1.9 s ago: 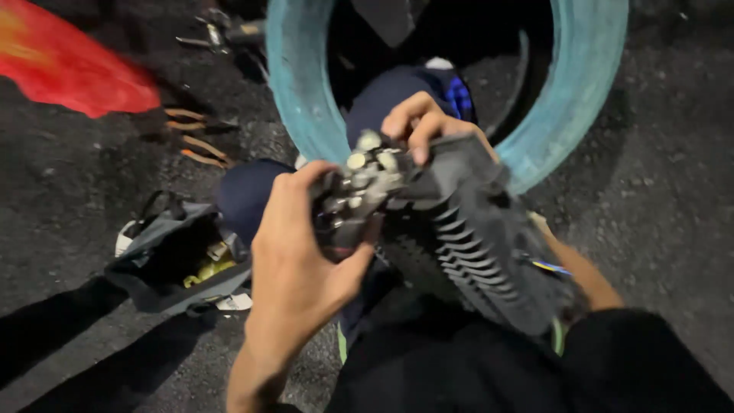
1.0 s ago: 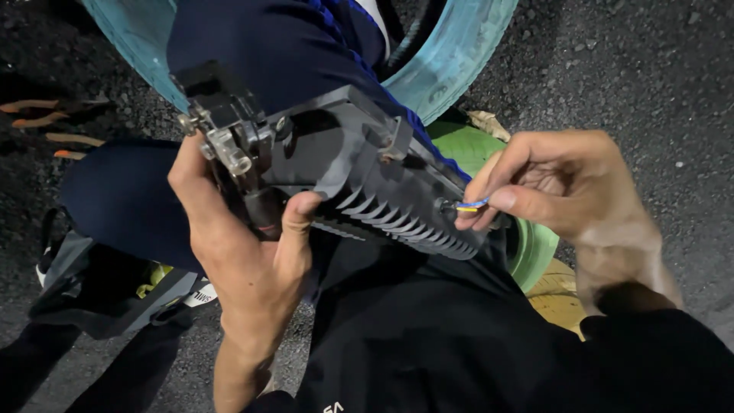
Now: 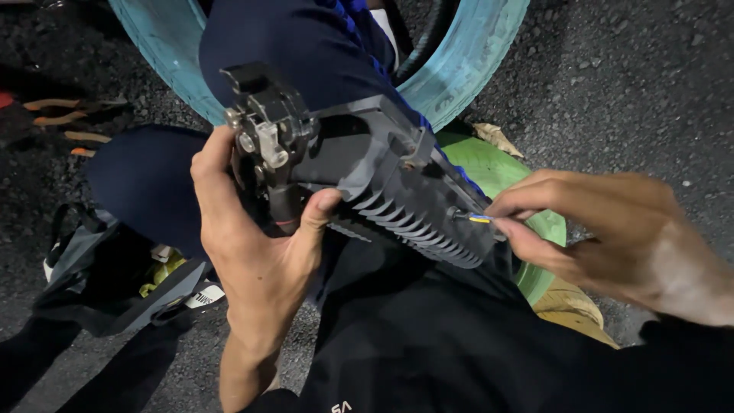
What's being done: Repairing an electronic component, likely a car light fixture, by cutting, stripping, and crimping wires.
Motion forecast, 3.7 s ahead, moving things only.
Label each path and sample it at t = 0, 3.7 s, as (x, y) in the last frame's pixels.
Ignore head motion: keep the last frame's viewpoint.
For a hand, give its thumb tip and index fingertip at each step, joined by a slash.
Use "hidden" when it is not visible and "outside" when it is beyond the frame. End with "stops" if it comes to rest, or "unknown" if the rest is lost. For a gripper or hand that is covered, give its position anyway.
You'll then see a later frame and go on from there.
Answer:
gray finned light fixture: (396, 189) (389, 137)
black wire stripper: (271, 143) (182, 191)
left hand: (342, 186)/(228, 135) (437, 296)/(436, 246)
right hand: (509, 244)/(506, 214) outside

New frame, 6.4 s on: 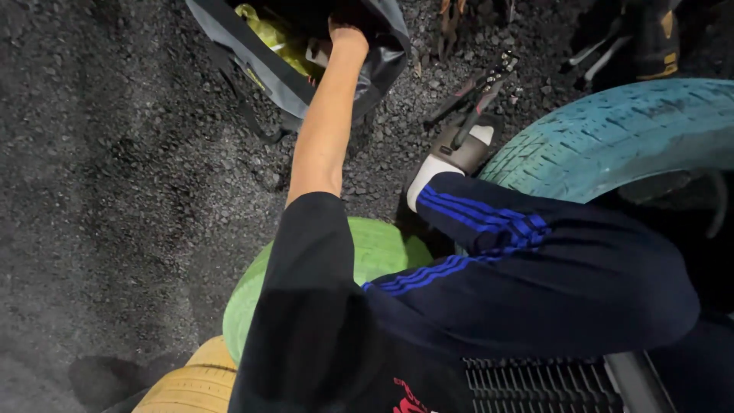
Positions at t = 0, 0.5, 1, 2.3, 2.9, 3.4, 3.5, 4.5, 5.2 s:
gray finned light fixture: (562, 387) (562, 387) (562, 387) outside outside outside stops
green-handled scissors: hidden (292, 64) (599, 310) outside outside outside outside outside outside
left hand: (370, 31)/(361, 8) (294, 66)/(291, 54) (481, 326)/(509, 287) outside outside outside outside outside outside

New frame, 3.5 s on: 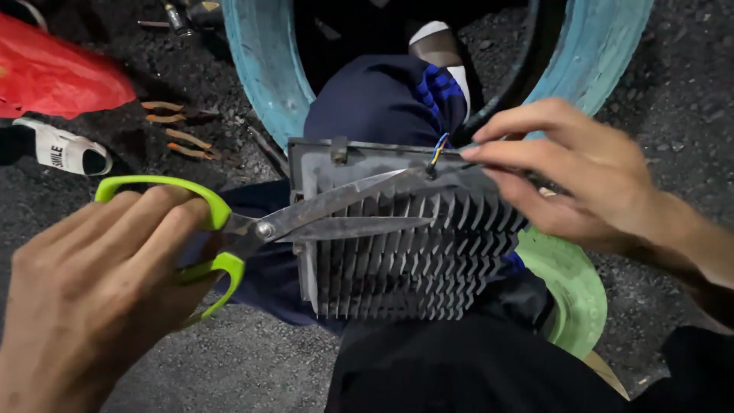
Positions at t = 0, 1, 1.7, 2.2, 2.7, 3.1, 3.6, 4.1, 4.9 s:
green-handled scissors: (265, 229) (308, 213) (321, 215) (322, 221) (374, 211) (394, 221) (323, 208) (264, 263) (286, 267)
left hand: (219, 269)/(202, 218) (244, 242)/(248, 181) (234, 218)/(269, 184) (225, 224)/(264, 188) (288, 191)/(297, 161) (320, 191)/(317, 174) (239, 232)/(283, 187) (213, 307)/(212, 244) (227, 313)/(223, 265)
right hand: (481, 198)/(474, 150) (472, 190)/(446, 182) (473, 191)/(453, 194) (471, 193)/(452, 196) (471, 203)/(456, 204) (470, 204)/(456, 206) (482, 210)/(461, 208) (487, 209)/(472, 195) (479, 204)/(470, 186)

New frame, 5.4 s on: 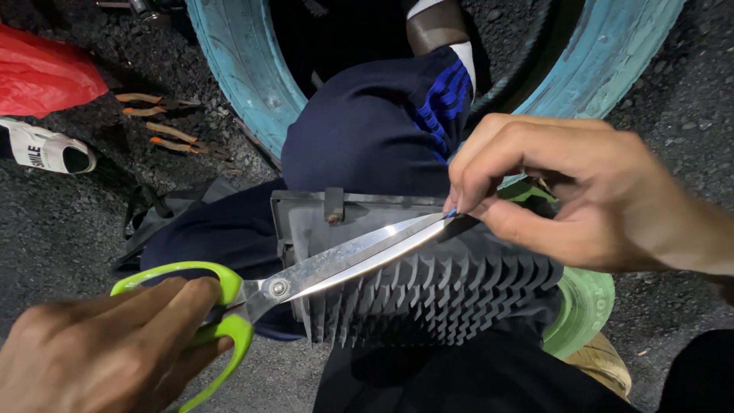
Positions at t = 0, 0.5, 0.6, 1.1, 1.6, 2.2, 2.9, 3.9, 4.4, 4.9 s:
green-handled scissors: (279, 288) (283, 286) (290, 284) (328, 266) (360, 249) (365, 249) (356, 260) (323, 328) (327, 326) (352, 313)
left hand: (219, 350)/(211, 296) (228, 342)/(212, 291) (229, 340)/(212, 292) (246, 279)/(225, 278) (264, 268)/(254, 254) (260, 292)/(267, 208) (266, 288)/(253, 247) (275, 383)/(241, 337) (293, 382)/(258, 331) (307, 364)/(268, 341)
right hand: (484, 218)/(474, 204) (485, 223)/(471, 206) (483, 222)/(470, 206) (480, 221)/(475, 214) (474, 232)/(469, 214) (477, 235)/(472, 214) (484, 237)/(473, 215) (488, 233)/(472, 212) (488, 231)/(491, 219) (473, 203)/(458, 175)

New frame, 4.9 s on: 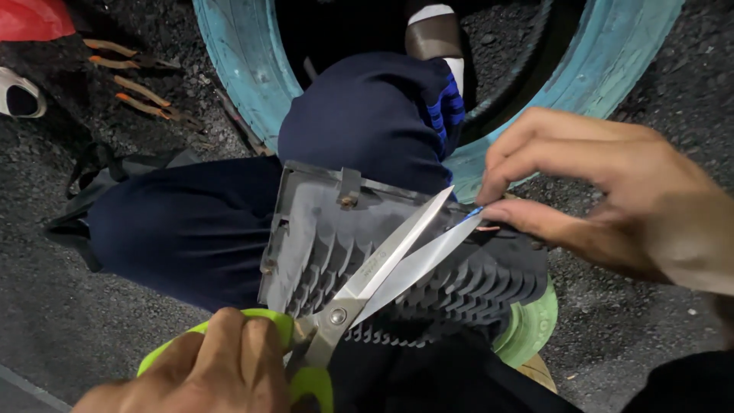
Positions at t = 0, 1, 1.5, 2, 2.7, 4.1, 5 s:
green-handled scissors: (337, 317) (401, 289) (402, 288) (398, 281) (374, 251) (355, 201) (357, 236)
left hand: (285, 366)/(246, 338) (338, 330)/(315, 322) (344, 330)/(317, 316) (343, 322)/(308, 296) (276, 266)/(266, 233) (262, 240)/(252, 207) (277, 262)/(263, 215)
right hand: (500, 228)/(490, 200) (447, 228)/(447, 205) (448, 227)/(453, 207) (440, 232)/(443, 207) (441, 229)/(449, 211) (432, 226)/(437, 207) (430, 212)/(442, 192)

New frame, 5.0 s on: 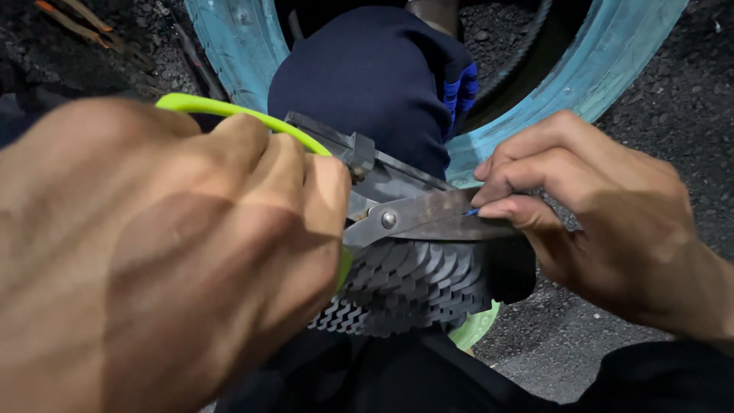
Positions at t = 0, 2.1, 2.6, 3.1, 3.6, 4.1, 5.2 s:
green-handled scissors: (388, 219) (214, 168) (200, 188) hidden hidden hidden hidden
black wire stripper: (201, 67) (201, 67) (186, 59) outside (362, 20) (373, 119) (441, 135)
left hand: (291, 235)/(278, 169) (237, 180)/(229, 184) (188, 78)/(153, 83) outside unknown

